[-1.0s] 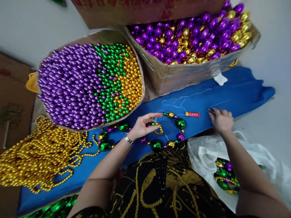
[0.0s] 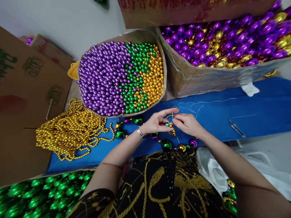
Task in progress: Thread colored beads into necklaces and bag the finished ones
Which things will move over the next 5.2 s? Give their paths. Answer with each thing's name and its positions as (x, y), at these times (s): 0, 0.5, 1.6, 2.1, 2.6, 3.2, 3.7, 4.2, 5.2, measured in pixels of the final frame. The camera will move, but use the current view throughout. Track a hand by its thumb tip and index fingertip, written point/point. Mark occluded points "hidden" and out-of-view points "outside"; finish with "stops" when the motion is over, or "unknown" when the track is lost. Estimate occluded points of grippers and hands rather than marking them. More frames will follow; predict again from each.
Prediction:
multicolored bead necklace: (162, 137) (162, 136) hidden hidden outside hidden hidden hidden hidden
red lighter: (175, 117) (191, 120) hidden (213, 131) stops
white thread: (200, 105) (200, 105) (200, 105) (200, 105) (196, 108) (188, 105) (178, 110) (178, 110) (182, 108)
long gold bead strand: (72, 130) (72, 130) (72, 130) (72, 130) (72, 130) (72, 130) (72, 130) (72, 130) (41, 149)
right hand: (172, 120)/(176, 125) (189, 121)/(188, 119) unknown

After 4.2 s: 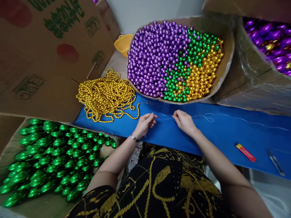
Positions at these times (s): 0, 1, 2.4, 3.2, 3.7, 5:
white thread: (207, 117) (213, 116) (216, 117) (212, 117) (195, 119) hidden
long gold bead strand: (106, 96) (105, 98) (121, 100) (120, 100) (117, 101) hidden
left hand: (155, 113)/(157, 117) (174, 116)/(174, 117) (204, 125)/(199, 126) (198, 125)/(197, 126) (192, 122)/(193, 121) unknown
right hand: (174, 116)/(174, 116) (184, 117)/(179, 116) (203, 130)/(203, 125) (199, 125)/(197, 123) (233, 121)/(228, 122) unknown

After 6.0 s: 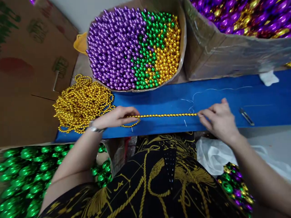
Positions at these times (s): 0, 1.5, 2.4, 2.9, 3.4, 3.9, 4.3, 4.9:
metal thread snips: (247, 117) hidden hidden (194, 102) (171, 105) (190, 114) outside (235, 140)
white thread: (195, 97) (186, 102) (170, 106) (168, 105) (197, 101) (206, 106) (236, 132) (217, 118)
left hand: (137, 120)/(140, 118) (139, 118)/(140, 119) (128, 108)/(125, 111) (129, 108)/(126, 111) (121, 104)/(119, 106) (188, 99)/(193, 101) (232, 128)/(227, 131) (229, 134)/(226, 136)
right hand: (200, 114)/(199, 114) (194, 103)/(195, 100) (239, 109)/(238, 106) (196, 108)/(194, 102) (174, 107)/(173, 103) (187, 116)/(187, 115) outside (232, 142)/(230, 138)

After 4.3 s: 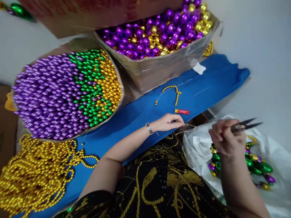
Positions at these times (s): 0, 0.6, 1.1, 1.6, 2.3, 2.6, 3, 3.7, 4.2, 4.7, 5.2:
metal thread snips: (245, 125) (196, 129) (199, 113) (197, 110) stops
white thread: (187, 127) (178, 116) (191, 119) (179, 106) (171, 105) stops
long beading needle: (201, 91) (201, 91) (201, 91) (192, 98) (174, 112) (174, 112) (173, 113) (174, 113) (174, 114) (173, 115) (172, 117)
left hand: (185, 124)/(184, 127) (192, 125)/(191, 128) (193, 118)/(191, 120) (178, 109)/(177, 110) (170, 113)/(171, 112) (171, 113)/(171, 112) (171, 113)/(171, 112) (171, 114)/(171, 113) (171, 114)/(171, 113) (172, 114)/(172, 113) (172, 112)/(169, 115)
right hand: (219, 129)/(220, 128) (197, 131)/(196, 127) (200, 115)/(199, 110) (200, 93)/(198, 96) (181, 115)/(176, 114) (179, 116)/(174, 114) (179, 116)/(174, 115) (179, 117)/(175, 115) (179, 117)/(174, 115) (178, 118)/(173, 116) (176, 119)/(171, 115)

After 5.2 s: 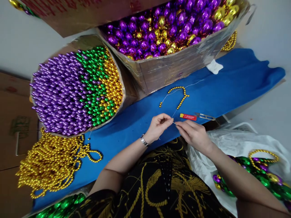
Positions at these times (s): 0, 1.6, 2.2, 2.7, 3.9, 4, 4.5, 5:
white thread: (174, 113) hidden (118, 119) (129, 118) (156, 111) (156, 110) (155, 112) (145, 115)
long beading needle: (175, 124) hidden (123, 105) (131, 104) (165, 80) (167, 79) (149, 88) (139, 99)
small green bead: hidden hidden (96, 100) hidden (174, 91) (174, 91) (162, 96) (151, 104)
large gold bead: hidden hidden hidden hidden hidden hidden (119, 76) (108, 92)
left hand: (174, 120)/(172, 122) (109, 102)/(109, 103) (90, 100)/(99, 96) (99, 102)/(101, 96) (165, 54)/(177, 49) (166, 55)/(179, 52) (109, 70)/(122, 63) (100, 90)/(111, 85)

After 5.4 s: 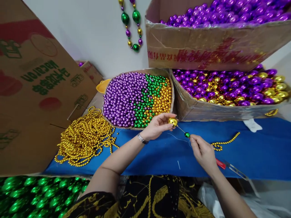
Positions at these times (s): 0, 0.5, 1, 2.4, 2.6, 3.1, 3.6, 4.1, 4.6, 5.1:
white thread: (181, 139) (201, 144) (199, 143) (201, 145) (201, 144) (201, 144) (202, 145) (194, 146) (188, 140) (189, 140)
long beading needle: (181, 130) (174, 133) (175, 129) (161, 126) (161, 127) (161, 129) (161, 129) (158, 132) (156, 135) (153, 137)
small green bead: (187, 134) (178, 136) (178, 133) (173, 137) (173, 138) (174, 138) (176, 139) stops
large gold bead: (173, 122) (167, 128) (175, 128) (167, 132) (167, 132) (167, 133) (169, 133) (167, 139) (170, 139) (172, 140)
small purple bead: hidden hidden hidden (152, 120) (151, 120) (153, 122) (153, 124) (162, 134) (162, 140) (159, 142)
left hand: (174, 126)/(176, 117) (169, 133)/(169, 124) (152, 113)/(154, 110) (151, 120)/(152, 118) (150, 120)/(153, 118) (153, 122)/(156, 118) (154, 125)/(156, 119) (161, 137)/(161, 137) (82, 190)/(77, 194) (85, 180)/(80, 179)
right hand: (191, 140)/(188, 137) (179, 138)/(177, 136) (178, 136)/(177, 137) (177, 142)/(175, 140) (178, 142)/(175, 140) (179, 143)/(176, 139) (180, 143)/(177, 139) (167, 141)/(164, 136) (164, 143)/(161, 141) (161, 144)/(158, 142)

